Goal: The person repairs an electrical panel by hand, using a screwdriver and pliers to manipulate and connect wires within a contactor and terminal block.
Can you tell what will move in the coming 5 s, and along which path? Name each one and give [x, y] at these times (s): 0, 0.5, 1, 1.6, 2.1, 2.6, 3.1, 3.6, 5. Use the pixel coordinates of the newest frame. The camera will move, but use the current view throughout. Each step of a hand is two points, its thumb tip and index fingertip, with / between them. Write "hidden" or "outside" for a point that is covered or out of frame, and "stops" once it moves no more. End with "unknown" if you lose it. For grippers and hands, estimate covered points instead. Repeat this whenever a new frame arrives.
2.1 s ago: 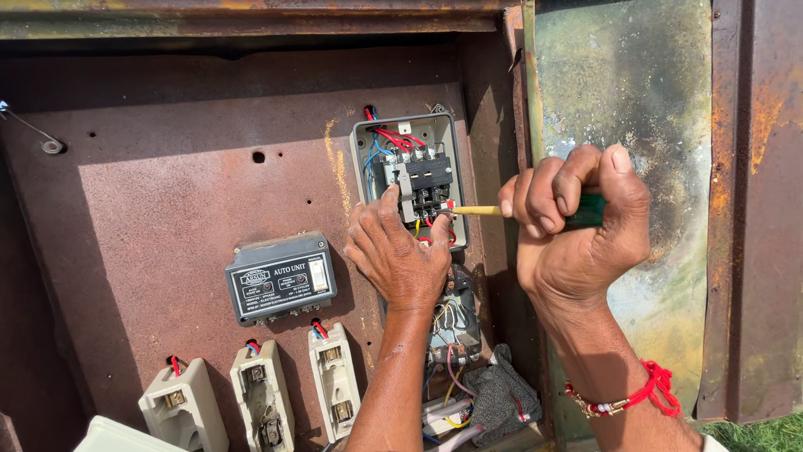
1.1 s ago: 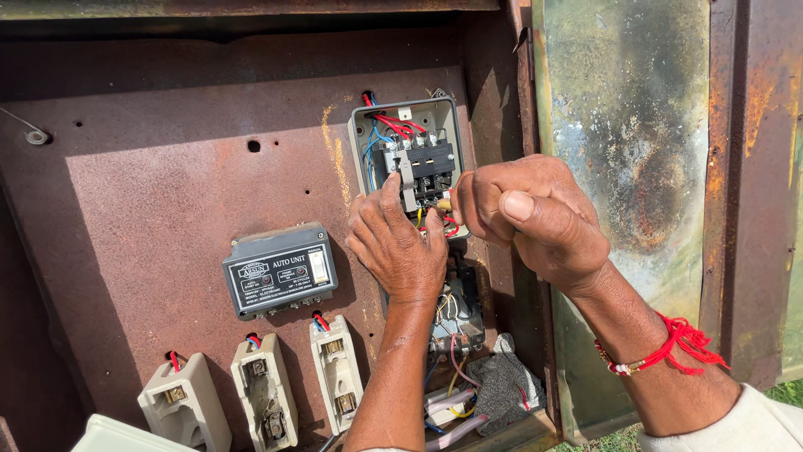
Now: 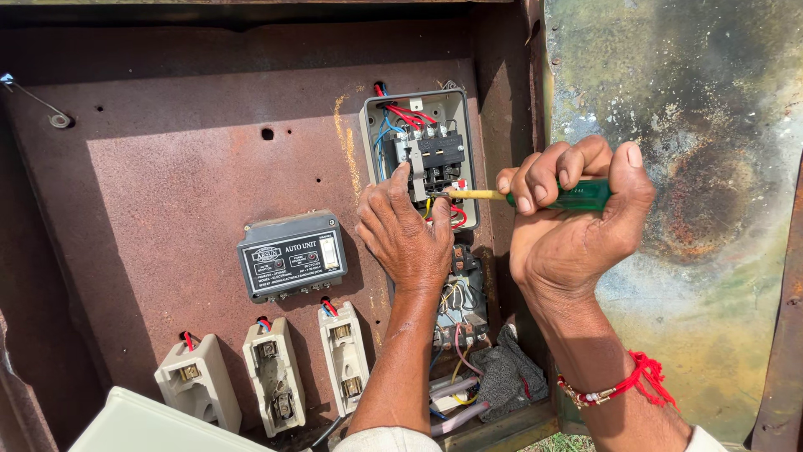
green-handled screwdriver with yellow shaft: [521, 195] [495, 195] [484, 189] [462, 185] [547, 232] [512, 316] [491, 271] [488, 258] [494, 260]
left hand: [442, 203]/[402, 166] [439, 204]/[402, 166] [446, 209]/[402, 166] [443, 211]/[403, 164] [442, 217]/[406, 158] [462, 203]/[400, 154] [462, 213]/[418, 156] [460, 214]/[417, 156] [455, 211]/[412, 158]
right hand: [643, 154]/[569, 195] [551, 150]/[529, 195] [612, 129]/[554, 182] [548, 107]/[521, 174] [554, 121]/[527, 139] [483, 209]/[487, 172] [483, 176]/[473, 173] [481, 177]/[485, 173] [476, 181]/[469, 174]

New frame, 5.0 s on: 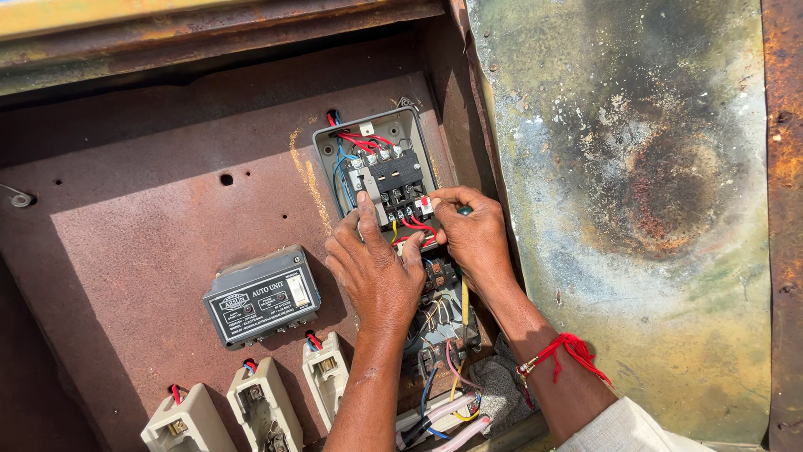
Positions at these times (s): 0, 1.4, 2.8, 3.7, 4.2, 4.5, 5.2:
green-handled screwdriver with yellow shaft: [464, 282] [461, 282] [481, 310] [499, 343] [502, 348] [503, 352] [507, 361]
left hand: [418, 239]/[359, 197] [416, 241]/[358, 199] [393, 294]/[386, 268] [392, 285]/[388, 268] [392, 286]/[390, 263] [391, 289]/[390, 259] [394, 337]/[380, 303]
right hand: [434, 205]/[428, 199] [427, 203]/[427, 205] [424, 243]/[448, 234] [425, 272]/[450, 242] [411, 279]/[457, 243] [413, 281]/[452, 243] [448, 286]/[460, 266]

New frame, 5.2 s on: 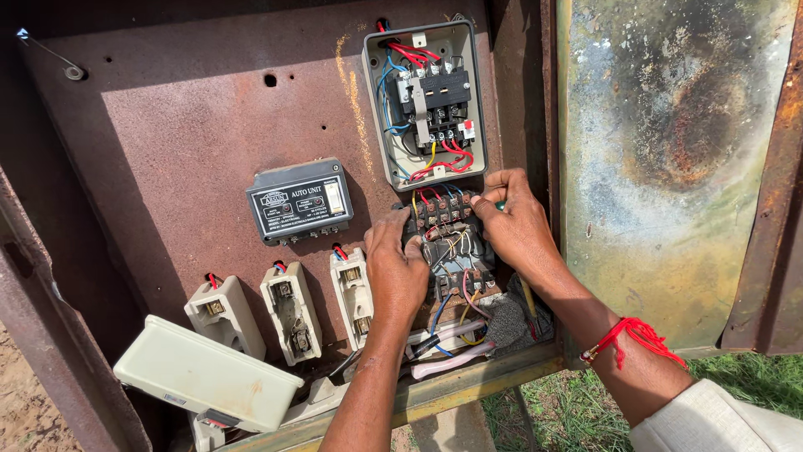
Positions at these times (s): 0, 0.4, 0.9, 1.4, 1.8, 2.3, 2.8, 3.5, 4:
green-handled screwdriver with yellow shaft: [521, 279] [523, 274] [525, 286] [507, 277] [503, 329] [526, 327] [528, 321] [513, 320] [500, 319]
left hand: [414, 243]/[405, 208] [420, 241]/[410, 216] [419, 250]/[407, 214] [444, 307]/[437, 291] [491, 337]/[496, 313] [502, 326]/[506, 296] [501, 330]/[503, 294] [502, 331]/[492, 297] [495, 325]/[488, 292]
right hand: [475, 200]/[490, 183] [486, 202]/[484, 198] [499, 208]/[493, 207] [545, 206]/[528, 210] [585, 334]/[576, 373] [618, 344]/[598, 373] [624, 330]/[594, 346] [546, 342]/[521, 370] [509, 330]/[521, 353]

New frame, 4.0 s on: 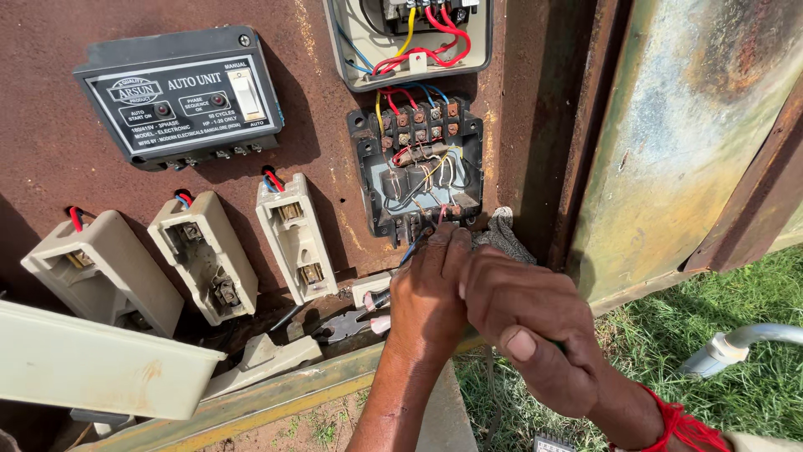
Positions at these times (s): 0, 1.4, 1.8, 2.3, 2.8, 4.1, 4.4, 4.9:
green-handled screwdriver with yellow shaft: [496, 291] [510, 282] [506, 284] [510, 288] [512, 283] [460, 334] [405, 384] [452, 416]
pink-handled pliers: [374, 315] [374, 315] [374, 315] [374, 315] [374, 315] [374, 315] [380, 328] [375, 333]
left hand: [466, 270]/[460, 229] [416, 216]/[413, 214] [426, 213]/[422, 212] [427, 209]/[429, 206] [426, 206]/[426, 204] [415, 369]/[451, 322] [364, 412]/[399, 371] [417, 447]/[443, 404]
right hand: [519, 322]/[520, 336] [529, 334]/[533, 287] [524, 331]/[539, 281] [533, 342]/[536, 302] [529, 334]/[538, 289] [515, 311]/[491, 317] [448, 309]/[424, 272] [423, 321]/[425, 300]

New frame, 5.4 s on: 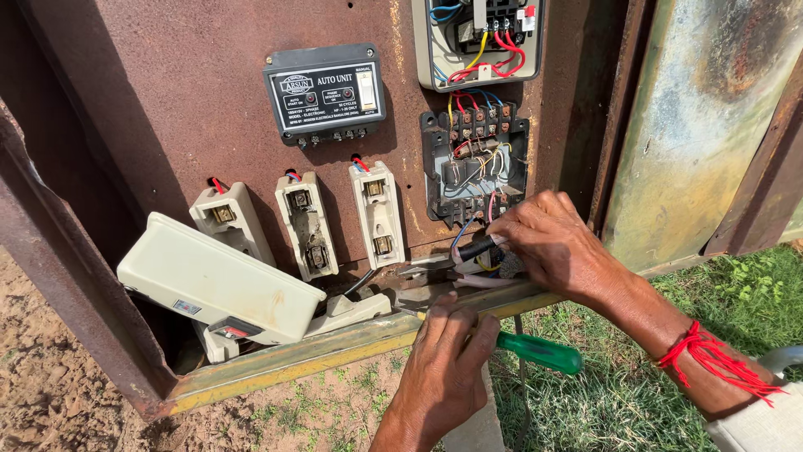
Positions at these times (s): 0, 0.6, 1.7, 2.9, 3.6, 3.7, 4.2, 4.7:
green-handled screwdriver with yellow shaft: [498, 340] [458, 287] [440, 279] stops
pink-handled pliers: [462, 266] [651, 225] [548, 255] [531, 237] [521, 230] [520, 231] [503, 238] [518, 220]
left hand: [471, 356]/[492, 318] [445, 307]/[452, 279] [473, 192]/[472, 191] [462, 196]/[476, 184] [462, 200]/[477, 188] stops
right hand: [520, 247]/[497, 226] [627, 237]/[578, 245] [548, 287]/[524, 281] [536, 285]/[506, 267] [535, 282]/[511, 273] [533, 284]/[504, 271] [536, 304]/[503, 289] [544, 287]/[544, 259]

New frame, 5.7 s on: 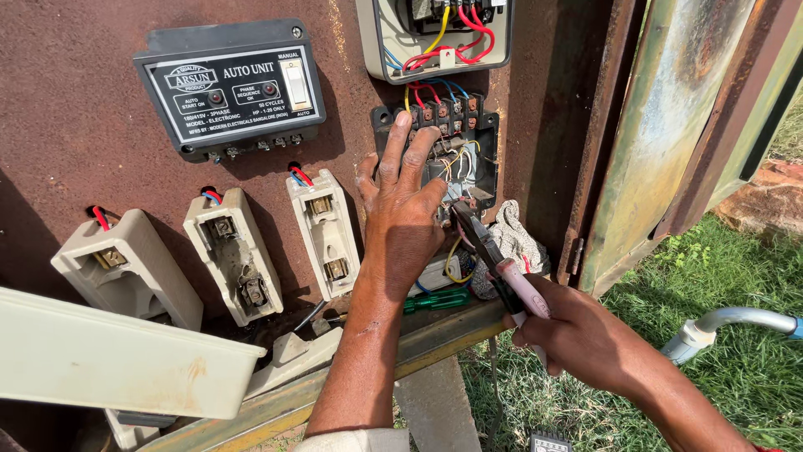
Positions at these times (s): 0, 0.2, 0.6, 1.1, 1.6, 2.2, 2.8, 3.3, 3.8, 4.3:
pink-handled pliers: [502, 272] [492, 263] [489, 264] [489, 274] stops
right hand: [517, 324]/[514, 316] [505, 313]/[513, 305] [507, 315]/[505, 292] [510, 312]/[491, 309] [523, 299]/[482, 311] [512, 297]/[475, 319] [511, 302]/[499, 317] [502, 314]/[495, 326] [494, 314]/[470, 333] [499, 316]/[467, 336]

